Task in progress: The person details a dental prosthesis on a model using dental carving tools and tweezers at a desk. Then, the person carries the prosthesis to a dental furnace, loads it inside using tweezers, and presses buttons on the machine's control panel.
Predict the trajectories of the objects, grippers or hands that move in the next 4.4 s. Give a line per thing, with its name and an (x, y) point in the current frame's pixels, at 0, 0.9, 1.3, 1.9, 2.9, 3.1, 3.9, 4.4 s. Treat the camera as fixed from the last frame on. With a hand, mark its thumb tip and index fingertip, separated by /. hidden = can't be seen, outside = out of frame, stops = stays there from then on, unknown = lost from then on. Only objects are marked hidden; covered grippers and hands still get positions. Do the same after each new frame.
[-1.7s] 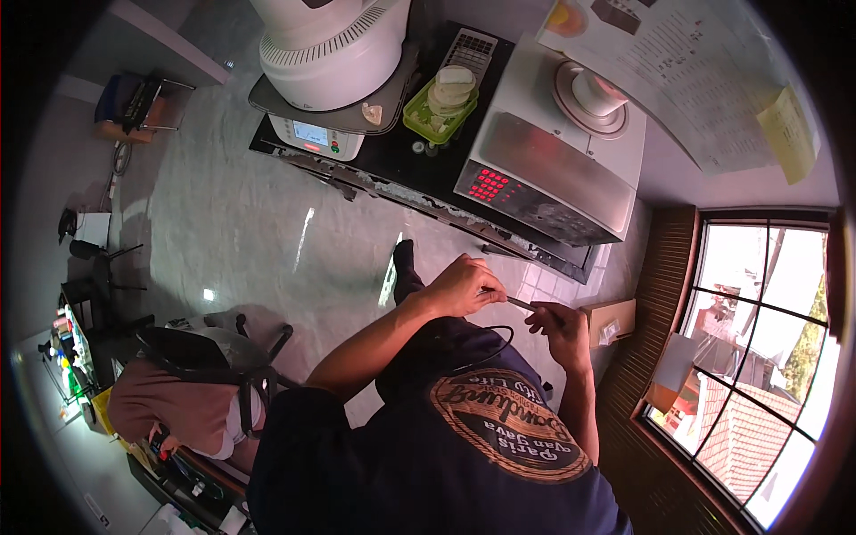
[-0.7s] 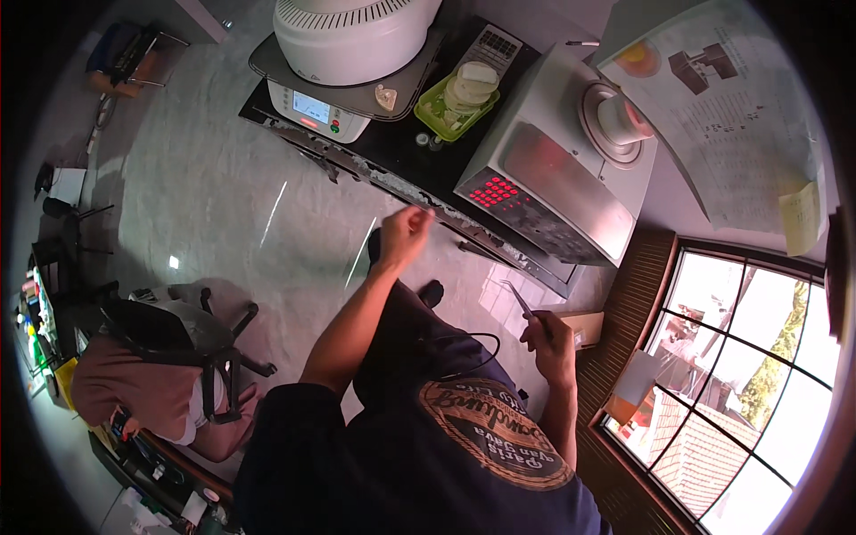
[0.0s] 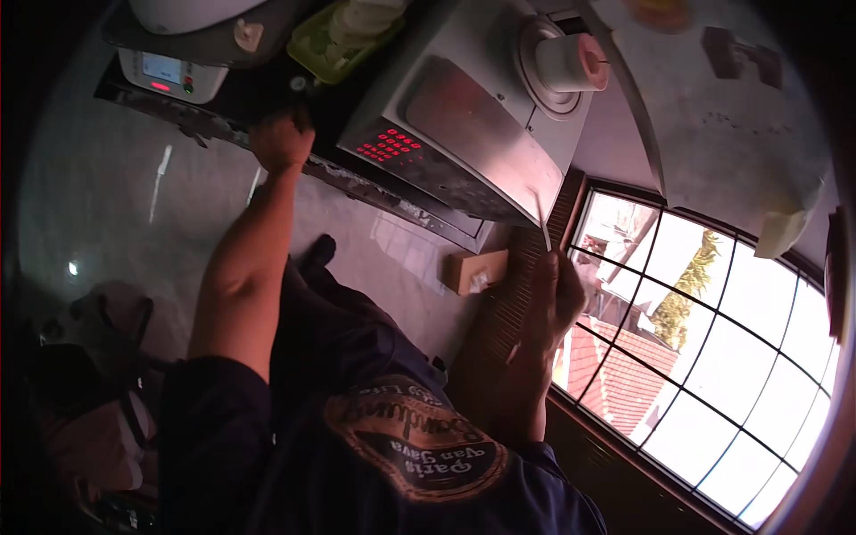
metal tweezers: (544, 227) (624, 137) (627, 132) (620, 118) (611, 100) (612, 98) (613, 99) (615, 117)
right hand: (545, 250)/(537, 243) (626, 158)/(622, 158) (629, 156)/(624, 155) (619, 140)/(620, 137) (614, 119)/(616, 120) (615, 116)/(615, 119) (617, 117)/(619, 121) (615, 139)/(618, 140)

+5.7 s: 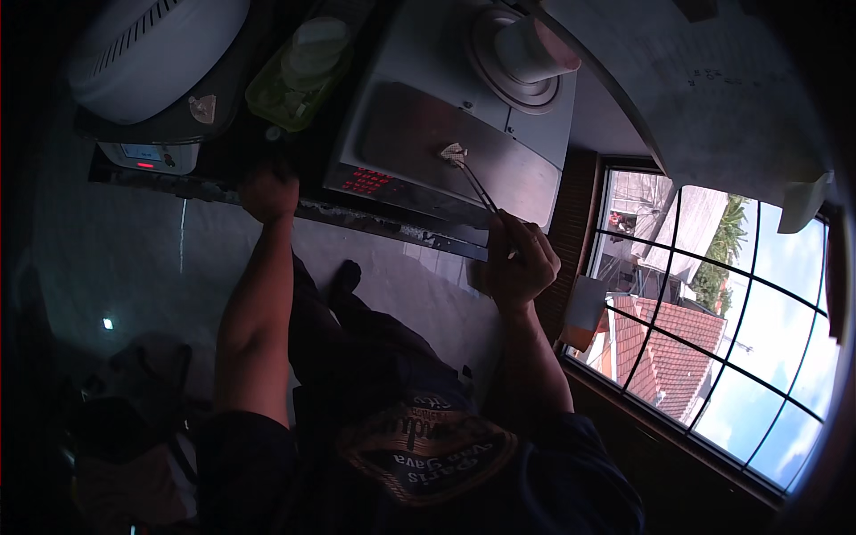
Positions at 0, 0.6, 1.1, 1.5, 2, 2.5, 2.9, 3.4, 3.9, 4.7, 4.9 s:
metal tweezers: (483, 194) (480, 199) (489, 190) (499, 184) (454, 263) (454, 251) (457, 248) (446, 252) (436, 242) (446, 233) (431, 239)
right hand: (494, 216)/(503, 205) (495, 222)/(506, 211) (503, 214)/(512, 203) (511, 209)/(521, 197) (471, 268)/(482, 230) (467, 258)/(499, 214) (467, 251)/(497, 211) (453, 257)/(460, 229) (445, 254)/(444, 239) (462, 253)/(466, 233) (443, 256)/(444, 235)

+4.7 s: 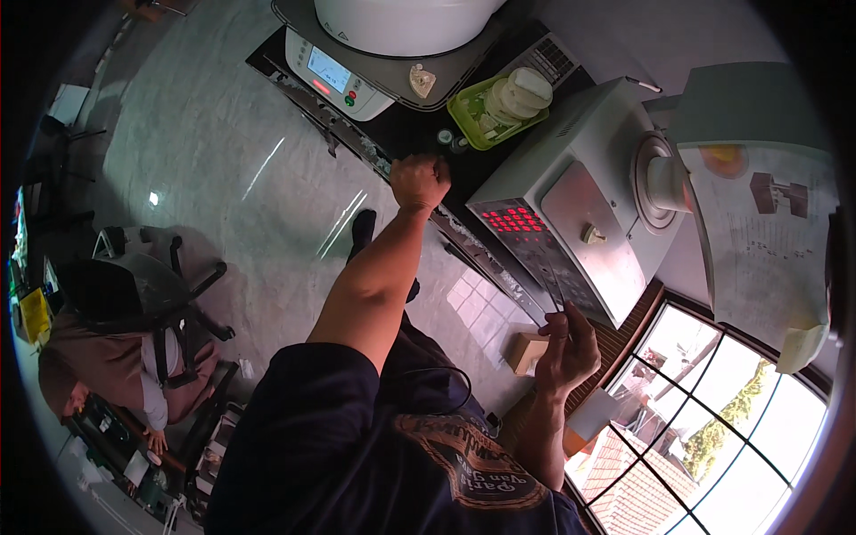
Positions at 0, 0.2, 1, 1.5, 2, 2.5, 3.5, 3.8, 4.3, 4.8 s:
metal tweezers: (552, 290) (544, 289) (469, 195) (500, 297) (499, 312) (486, 294) (516, 313) (524, 310) (528, 311) (508, 299)
right hand: (558, 311)/(567, 297) (547, 306)/(554, 290) (483, 223)/(496, 204) (515, 308)/(545, 284) (512, 314)/(557, 292) (499, 296)/(547, 266) (530, 315)/(577, 297) (538, 314)/(587, 295) (539, 315)/(589, 300) (513, 308)/(519, 297)

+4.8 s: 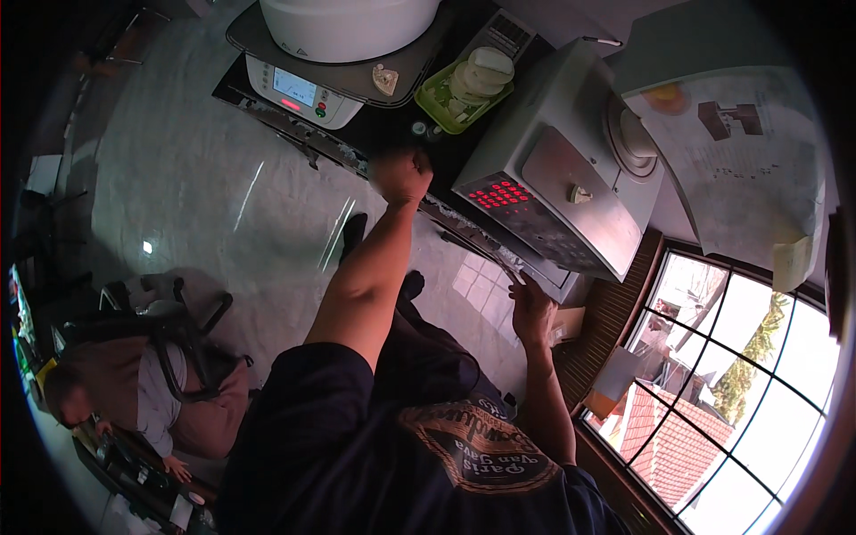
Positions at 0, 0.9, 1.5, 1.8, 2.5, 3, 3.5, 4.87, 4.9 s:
metal tweezers: (511, 274) (404, 166) (399, 151) hidden hidden hidden hidden hidden hidden
triangular beige firing pad with dental prosthesis: (385, 80) (385, 80) (385, 80) (385, 80) (385, 80) (384, 78) (387, 80) (541, 206) (548, 212)
left hand: (418, 146)/(414, 155) (276, 219)/(268, 236) (248, 279)/(252, 280) (245, 257)/(249, 261) (247, 266)/(251, 268) (247, 260)/(251, 263) (246, 262)/(251, 265) (269, 220)/(269, 225) (271, 217)/(271, 222)
right hand: (518, 282)/(522, 270) (414, 173)/(415, 170) (411, 163)/(416, 159) (410, 131)/(417, 129) (394, 105)/(415, 96) (391, 102)/(412, 95) (399, 105)/(413, 95) (532, 225)/(548, 217) (540, 233)/(555, 225)

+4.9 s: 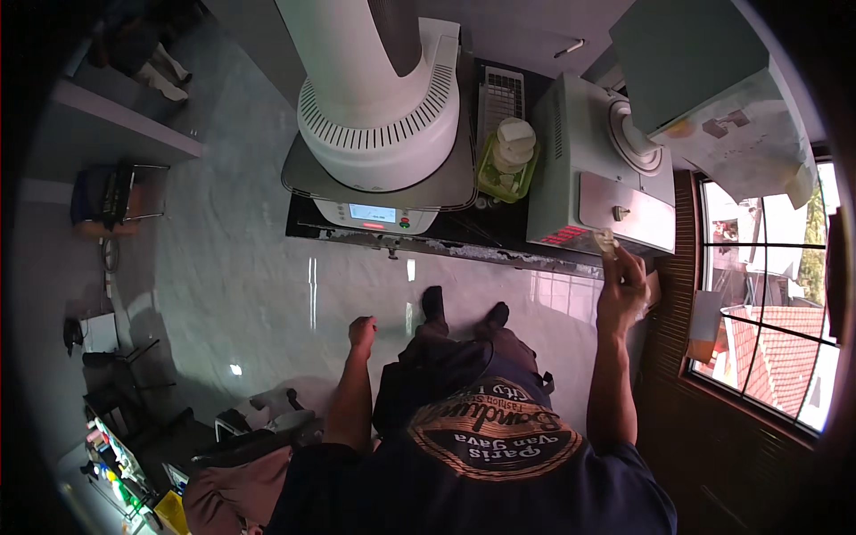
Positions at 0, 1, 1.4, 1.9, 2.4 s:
triangular beige firing pad with dental prosthesis: (606, 242) (670, 166) (664, 141) (660, 126) hidden
left hand: (373, 314)/(374, 318) (478, 278)/(473, 251) unknown
right hand: (604, 252)/(611, 241) (670, 176)/(676, 173) (663, 147)/(668, 151) (662, 130)/(666, 131) (662, 126)/(665, 126)

